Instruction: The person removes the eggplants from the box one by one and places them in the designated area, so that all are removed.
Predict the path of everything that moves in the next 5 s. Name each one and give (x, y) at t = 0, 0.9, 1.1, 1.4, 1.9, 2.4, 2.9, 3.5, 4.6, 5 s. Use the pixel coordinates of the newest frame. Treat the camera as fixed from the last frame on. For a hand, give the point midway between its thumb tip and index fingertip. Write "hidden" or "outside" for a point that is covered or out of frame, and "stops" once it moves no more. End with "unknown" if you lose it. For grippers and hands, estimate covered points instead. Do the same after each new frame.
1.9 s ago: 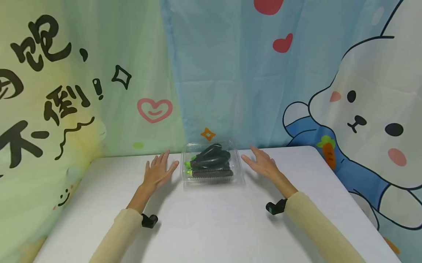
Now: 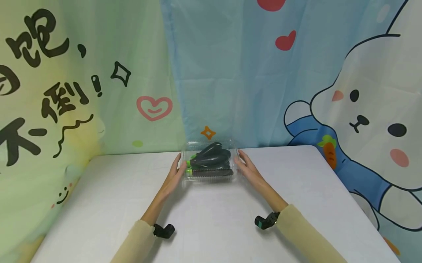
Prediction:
left hand: (189, 157) (193, 162) (193, 162) (193, 164) (193, 165) stops
right hand: (241, 153) (239, 162) stops

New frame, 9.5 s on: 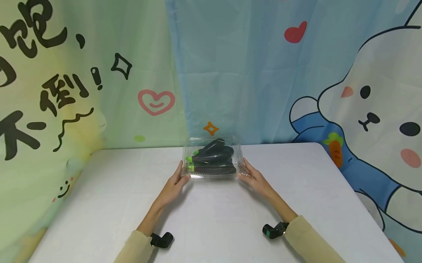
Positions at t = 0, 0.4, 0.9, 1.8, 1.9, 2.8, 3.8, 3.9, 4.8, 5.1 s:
clear plastic clamshell box: (213, 157) (213, 157) (213, 157) (213, 157) (213, 157) (213, 155) (213, 148) stops

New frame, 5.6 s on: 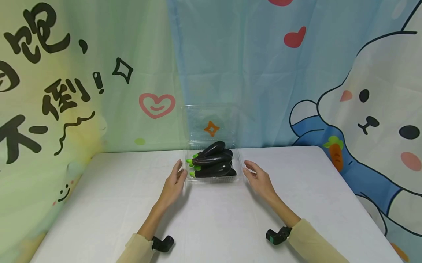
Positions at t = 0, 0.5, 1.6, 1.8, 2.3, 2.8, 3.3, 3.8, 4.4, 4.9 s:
right hand: (248, 164) (246, 161) (228, 167) (227, 167) (223, 167) (218, 168) (219, 169) (222, 168) (223, 169) (226, 169)

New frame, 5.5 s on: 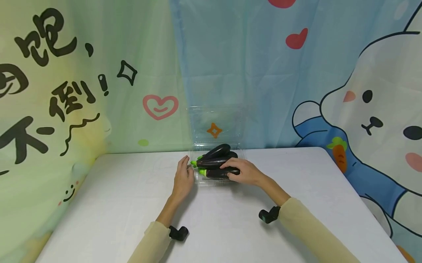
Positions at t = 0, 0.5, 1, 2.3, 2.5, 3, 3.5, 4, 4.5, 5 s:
dark purple eggplant with green stem: (222, 172) (221, 172) (225, 168) (250, 149) (251, 150) (257, 151) (257, 154) stops
right hand: (229, 170) (227, 172) (230, 167) (253, 148) (255, 148) (259, 149) (259, 152) stops

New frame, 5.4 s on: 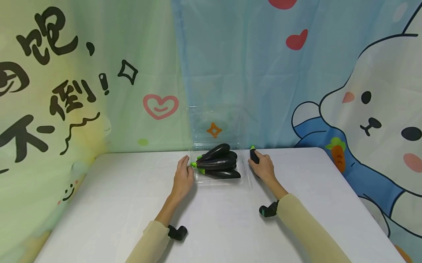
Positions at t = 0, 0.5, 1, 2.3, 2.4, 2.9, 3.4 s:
right hand: (257, 154) (258, 154) (259, 150) (222, 157) (221, 157) (218, 158) (216, 160)

